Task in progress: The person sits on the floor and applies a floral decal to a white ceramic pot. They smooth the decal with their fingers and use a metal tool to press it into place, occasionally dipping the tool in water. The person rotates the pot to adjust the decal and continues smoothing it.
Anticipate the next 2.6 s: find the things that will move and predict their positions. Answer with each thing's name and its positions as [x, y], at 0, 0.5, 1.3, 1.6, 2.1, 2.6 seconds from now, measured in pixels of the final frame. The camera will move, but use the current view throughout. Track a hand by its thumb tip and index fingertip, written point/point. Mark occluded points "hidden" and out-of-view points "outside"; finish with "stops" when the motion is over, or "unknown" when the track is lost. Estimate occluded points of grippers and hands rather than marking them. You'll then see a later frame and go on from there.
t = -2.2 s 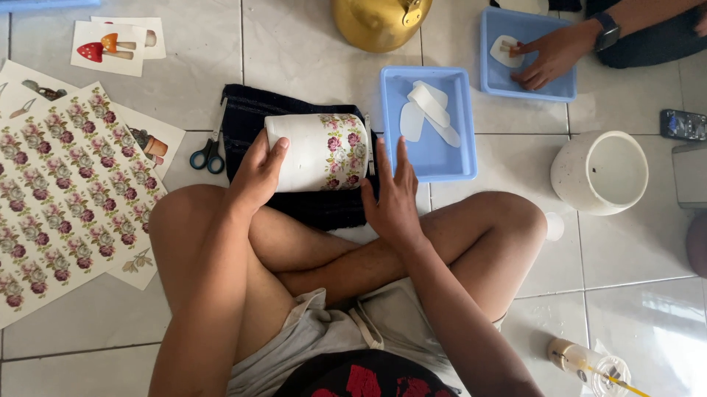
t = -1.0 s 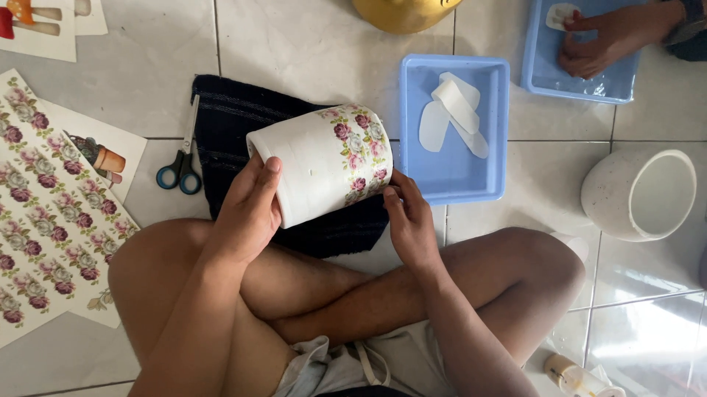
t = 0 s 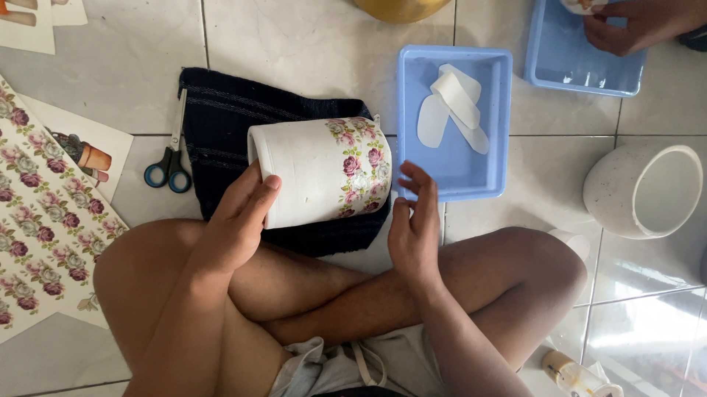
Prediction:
white ceramic pot with floral decal: [320, 172] [320, 170] [317, 168] [318, 170] [313, 171] [295, 161]
left hand: [268, 178]/[286, 148] [262, 180]/[281, 152] [267, 168]/[285, 137] [267, 170]/[284, 139] [260, 166]/[277, 138] [214, 129]/[250, 113]
right hand: [405, 205]/[406, 168] [340, 228]/[367, 180] [359, 230]/[367, 189] [362, 225]/[366, 186] [367, 220]/[362, 183] [379, 236]/[392, 200]

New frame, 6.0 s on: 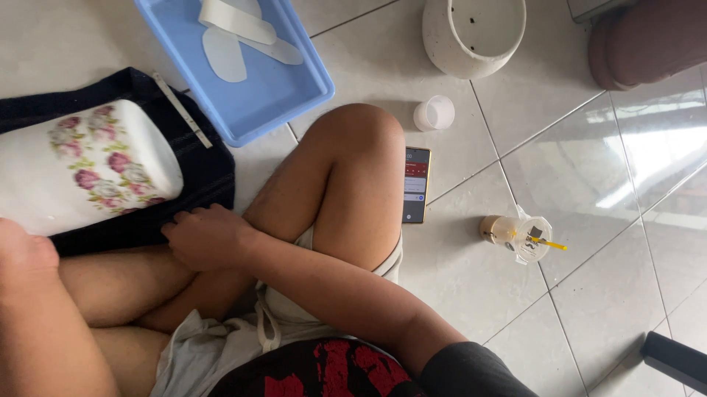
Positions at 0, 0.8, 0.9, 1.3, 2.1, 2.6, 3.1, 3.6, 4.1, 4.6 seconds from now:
white ceramic pot with floral decal: [88, 168] [103, 179] [108, 178] [100, 177] [85, 172] [88, 176] [86, 181] [86, 179] [90, 179] [52, 175]
left hand: outside/[7, 162] [9, 178]/[48, 205] [25, 187]/[64, 216] [38, 184]/[71, 224] outside/[42, 219] outside/[47, 221] outside/[50, 221] outside/[47, 215] [8, 187]/[56, 223] [26, 191]/[56, 228]
right hand: [175, 243]/[177, 239] [174, 250]/[180, 239] [176, 250]/[182, 239] [179, 255]/[189, 247] [153, 236]/[105, 200] [159, 237]/[104, 211] [173, 221]/[134, 185] [180, 210]/[146, 175] [204, 165]/[187, 144] [231, 51]/[218, 39]

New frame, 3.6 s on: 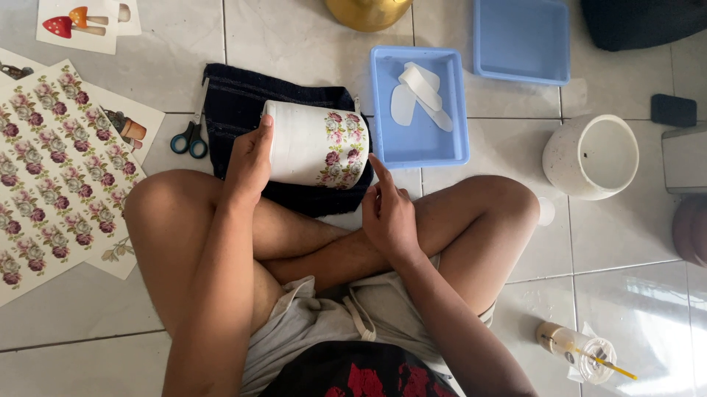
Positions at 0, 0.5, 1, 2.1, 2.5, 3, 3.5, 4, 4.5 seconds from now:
white ceramic pot with floral decal: [316, 144] [320, 145] [321, 133] [325, 190] [280, 316] [245, 347] [263, 248] [278, 153] [303, 126]
slim metal craft knife: [357, 106] [357, 106] [357, 106] hidden hidden hidden hidden hidden [418, 93]
left hand: [264, 120]/[276, 156] [279, 128]/[279, 164] [306, 135]/[297, 166] outside/[222, 378] outside outside outside/[201, 386] [232, 272]/[250, 283] [251, 145]/[271, 180]
right hand: [372, 192]/[369, 158] [393, 169]/[385, 151] [461, 107]/[451, 96] [382, 121]/[392, 118] [393, 128]/[404, 120] [397, 130]/[408, 115] [375, 135]/[389, 108] [381, 139]/[395, 110] [413, 102]/[420, 84]

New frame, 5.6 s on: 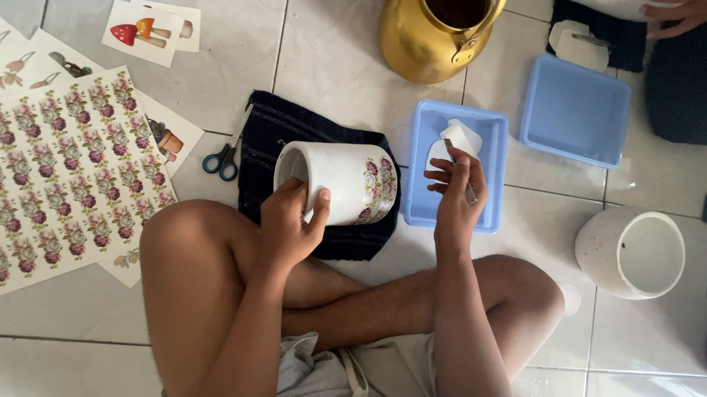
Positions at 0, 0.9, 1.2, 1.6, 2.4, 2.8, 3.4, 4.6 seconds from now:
white ceramic pot with floral decal: [337, 183] [355, 201] [344, 200] [343, 191] [348, 193] [344, 190] stops
slim metal craft knife: [461, 172] [368, 129] outside outside outside outside outside outside
left hand: [327, 190]/[316, 214] [381, 239]/[372, 226] [369, 235]/[359, 230] [369, 222]/[351, 217] [372, 225]/[355, 218] [368, 218]/[348, 217] [367, 215]/[348, 214] [366, 212]/[347, 211]
right hand: [465, 161]/[449, 149] [338, 126]/[338, 125] outside outside outside outside outside outside

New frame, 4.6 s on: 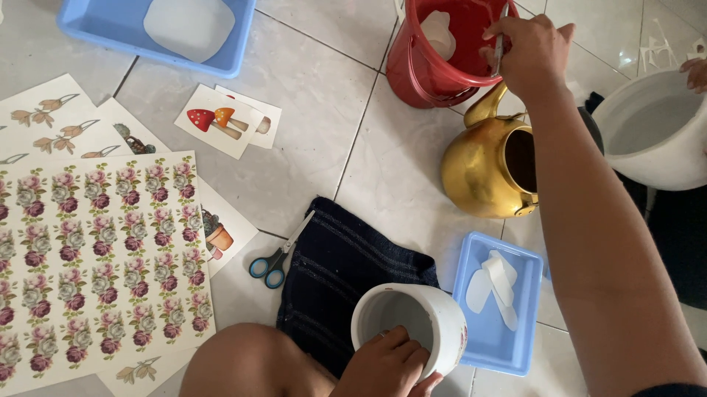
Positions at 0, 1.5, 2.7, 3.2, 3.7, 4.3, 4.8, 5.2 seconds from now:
white ceramic pot with floral decal: [410, 331] [399, 339] outside outside outside outside outside outside
slim metal craft knife: [499, 46] outside outside outside outside outside outside outside
left hand: [439, 370]/[417, 364] [378, 343]/[374, 348] outside outside outside outside outside outside
right hand: [489, 50]/[490, 37] outside/[640, 368] outside outside outside outside outside outside

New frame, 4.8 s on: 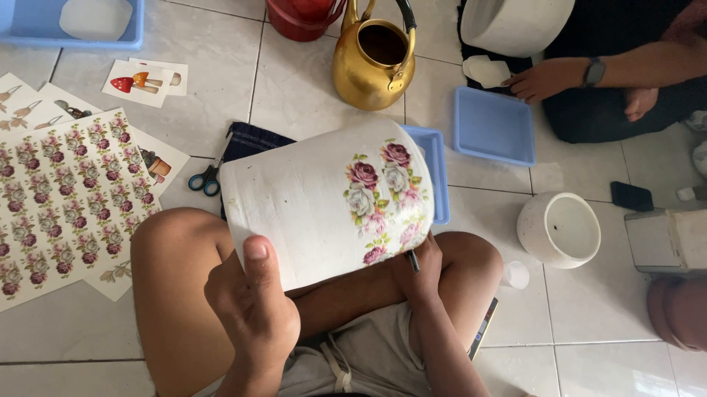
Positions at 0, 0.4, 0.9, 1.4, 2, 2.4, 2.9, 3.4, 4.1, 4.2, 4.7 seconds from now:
white ceramic pot with floral decal: [327, 205] [301, 195] [304, 195] [302, 191] [303, 181] stops
slim metal craft knife: [413, 260] [408, 245] [406, 247] [404, 240] [373, 204] [361, 195] [360, 193] [358, 193] [350, 200] [349, 201] [341, 206]
left hand: [253, 245]/[255, 295] [238, 226]/[264, 263] [232, 213]/[270, 241] [273, 198]/[274, 237] [280, 175]/[282, 209] [281, 174]/[284, 205] stops
right hand: [395, 241]/[404, 240] [400, 228]/[398, 217] [398, 231]/[397, 221] [400, 227]/[397, 213] [356, 193]/[355, 184] [345, 183]/[344, 174] [343, 182]/[341, 175] [343, 181]/[339, 175] [339, 187]/[338, 178] [338, 187]/[337, 179] [330, 190]/[334, 182]

